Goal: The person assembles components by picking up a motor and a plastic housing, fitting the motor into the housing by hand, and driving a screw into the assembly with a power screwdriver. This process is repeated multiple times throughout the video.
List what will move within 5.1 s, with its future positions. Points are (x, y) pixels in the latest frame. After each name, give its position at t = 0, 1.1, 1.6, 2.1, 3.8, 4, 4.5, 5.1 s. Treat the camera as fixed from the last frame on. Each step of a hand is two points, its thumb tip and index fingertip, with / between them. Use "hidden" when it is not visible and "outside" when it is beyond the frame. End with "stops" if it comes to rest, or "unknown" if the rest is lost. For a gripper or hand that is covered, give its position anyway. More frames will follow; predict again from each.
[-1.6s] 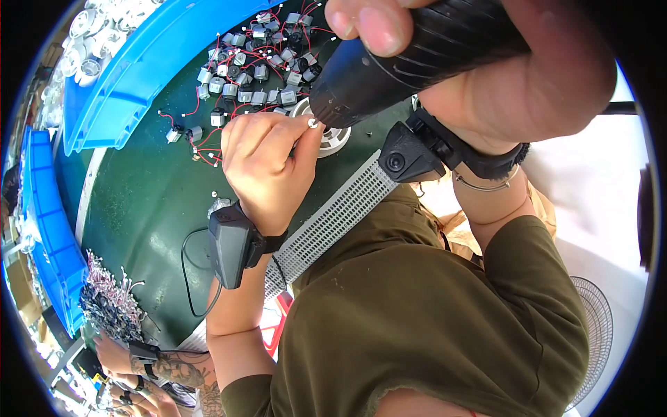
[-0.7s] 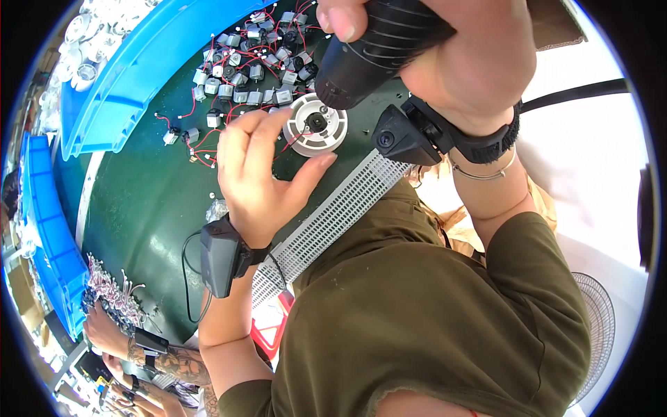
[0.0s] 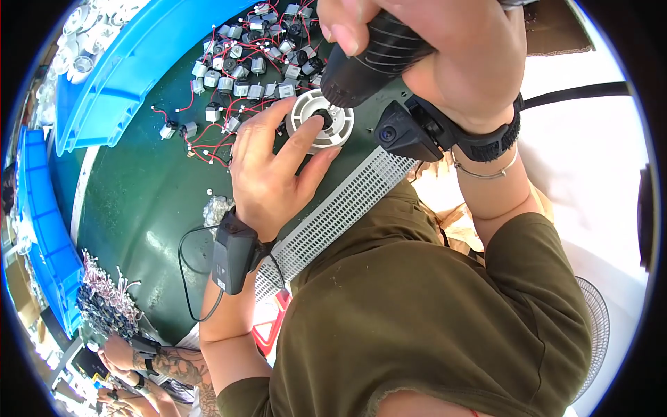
black power screwdriver: (380, 52) outside outside stops
round white plastic housing: (321, 121) (100, 205) (78, 231) hidden hidden hidden hidden hidden
small motor with red wires: (322, 119) (101, 204) (78, 231) hidden hidden hidden hidden hidden
small motor with red wires: hidden hidden (214, 105) (283, 66) (346, 86) (342, 105) (315, 114) (317, 117)
left hand: (324, 150)/(316, 120) (109, 183)/(88, 191) (220, 111)/(194, 102) (72, 61)/(63, 65) (332, 149)/(298, 93) (333, 143)/(305, 94) (335, 135)/(297, 97) (328, 141)/(319, 110)

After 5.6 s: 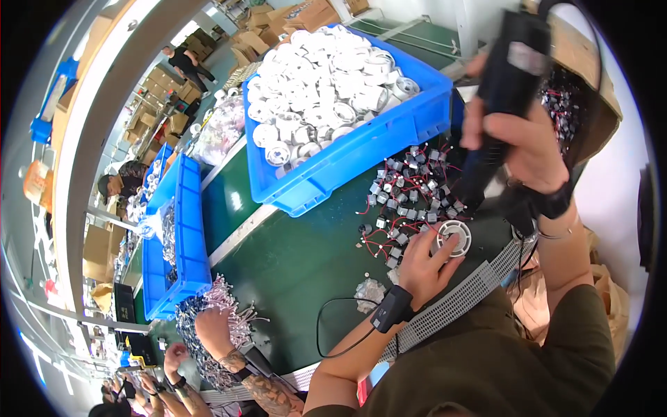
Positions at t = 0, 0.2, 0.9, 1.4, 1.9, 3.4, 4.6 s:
black power screwdriver: (505, 99) (549, 109) (515, 149) (537, 171) (483, 178) (531, 161) (413, 49)
round white plastic housing: (452, 239) (448, 238) (436, 239) (439, 238) (447, 236) (427, 223) hidden
small motor with red wires: (452, 239) (447, 239) (436, 239) (439, 238) (447, 234) (425, 224) hidden
small silver screw: hidden hidden hidden (526, 200) (476, 229) hidden hidden
left hand: (455, 257)/(456, 235) (451, 259)/(451, 233) (438, 259)/(439, 237) (441, 258)/(441, 236) (451, 255)/(448, 234) (427, 242)/(417, 225) (419, 226)/(410, 197)
right hand: (488, 117)/(464, 65) (531, 111)/(524, 86) (541, 122)/(544, 124) (545, 145)/(547, 125) (484, 173)/(479, 135) (518, 159)/(501, 93) (438, 226)/(425, 197)

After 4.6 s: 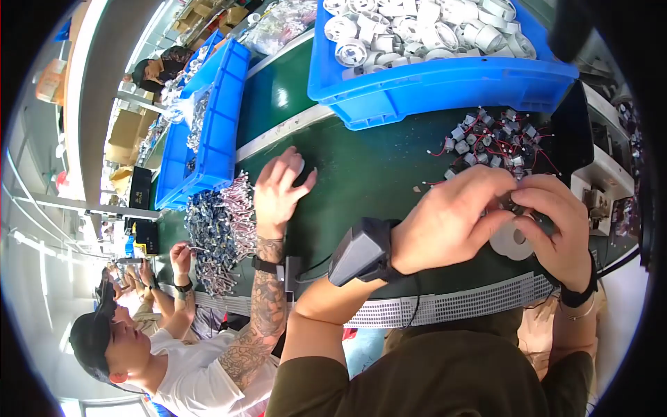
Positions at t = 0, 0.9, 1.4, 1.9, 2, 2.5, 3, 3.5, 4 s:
black power screwdriver: (573, 26) (573, 26) (573, 26) (573, 26) (573, 26) (573, 26) (546, 90) (626, 222) (623, 232)
round white plastic housing: hidden (365, 33) (519, 238) (520, 241) (520, 240) (515, 240) (522, 240) (504, 233) (504, 233)
small motor with red wires: (514, 203) (552, 215) (563, 213) (551, 227) (538, 233) (513, 237) (513, 234) (500, 232) (502, 233)
left hand: (500, 215)/(509, 181) (372, 39)/(354, 27) (507, 241)/(516, 203) (512, 240)/(512, 202) (507, 257)/(516, 207) (508, 257)/(512, 210) (504, 251)/(513, 233) (489, 250)/(506, 233) (492, 251)/(507, 233)
right hand: (520, 228)/(524, 190) (552, 230)/(554, 201) (567, 227)/(571, 197) (551, 239)/(558, 213) (537, 245)/(542, 223) (517, 243)/(519, 232) (589, 45)/(568, 24) unknown

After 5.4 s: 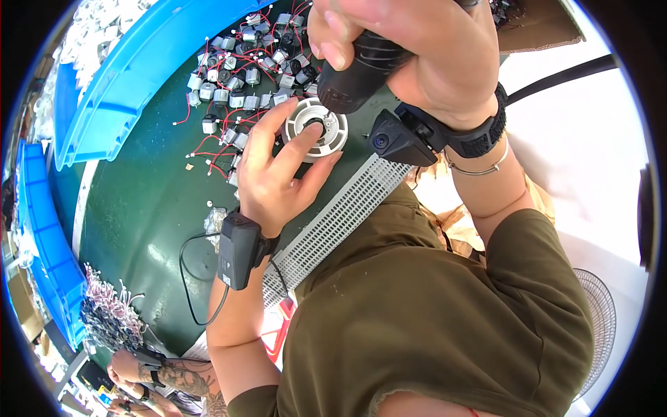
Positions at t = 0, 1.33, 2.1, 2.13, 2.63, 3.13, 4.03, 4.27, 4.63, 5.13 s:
black power screwdriver: (367, 65) outside hidden hidden hidden hidden hidden hidden hidden outside
round white plastic housing: (316, 128) (111, 219) (73, 235) (73, 235) hidden hidden hidden hidden hidden hidden
round white plastic housing: hidden hidden hidden hidden hidden (219, 72) (318, 130) (314, 128) (316, 130) (320, 126)
small motor with red wires: hidden hidden (243, 118) (243, 119) (330, 63) (367, 25) (323, 102) (323, 123) (318, 128) (313, 129)
left hand: (330, 153)/(317, 127) (116, 219)/(105, 220) (213, 122)/(199, 117) (222, 125)/(204, 115) (141, 15)/(128, 19) (266, 61)/(256, 53) (333, 167)/(295, 93) (333, 154)/(294, 96) (329, 157)/(309, 110) (316, 154)/(314, 127)
right hand: outside outside (245, 147)/(227, 120) (251, 151)/(239, 129) (341, 78)/(319, 63) (376, 32)/(369, 8) (337, 119)/(326, 90) (334, 134)/(321, 111) outside unknown

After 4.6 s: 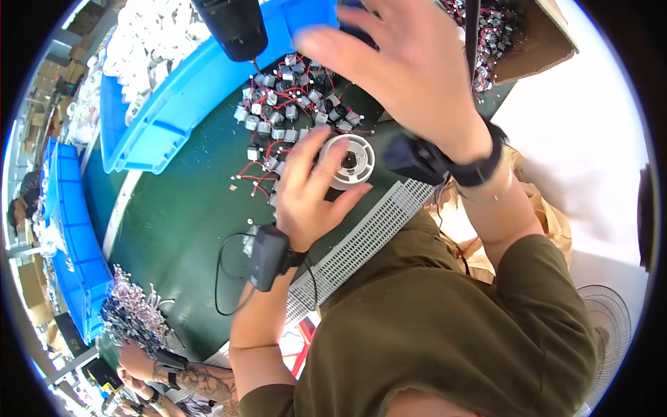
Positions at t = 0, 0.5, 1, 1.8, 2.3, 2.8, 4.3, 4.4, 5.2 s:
black power screwdriver: (231, 26) (465, 33) (470, 63) (488, 87) (390, 105) (391, 106) (374, 50) (368, 45) (182, 4)
round white plastic housing: (348, 161) (350, 157) (343, 162) (345, 161) (348, 159) hidden (148, 232) stops
small silver screw: hidden hidden hidden (422, 116) (365, 151) (364, 148) hidden hidden hidden
left hand: (358, 184)/(342, 144) (346, 181)/(346, 158) (336, 187)/(337, 163) (341, 184)/(342, 166) (348, 183)/(346, 163) unknown

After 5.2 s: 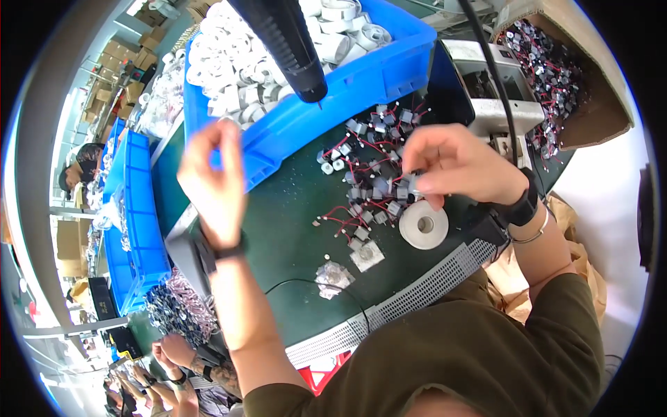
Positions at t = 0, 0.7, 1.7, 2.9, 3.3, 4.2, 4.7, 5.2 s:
black power screwdriver: (279, 40) (279, 40) (279, 40) (279, 40) (279, 40) (539, 129) (529, 135) (535, 145)
small motor with red wires: (415, 183) (428, 184) (461, 197) (425, 227) (425, 221) (413, 220) (410, 225) (408, 225)
left hand: (255, 135)/(243, 123) (237, 104)/(221, 82) (418, 202)/(397, 215) (423, 249)/(426, 199) (425, 247)/(429, 215) (410, 243)/(412, 221) stops
right hand: (413, 191)/(408, 174) (426, 195)/(424, 177) (465, 203)/(461, 179) (444, 238)/(434, 234) (428, 179)/(435, 114) (566, 114)/(562, 74) (556, 114)/(558, 74) (551, 132)/(555, 86)

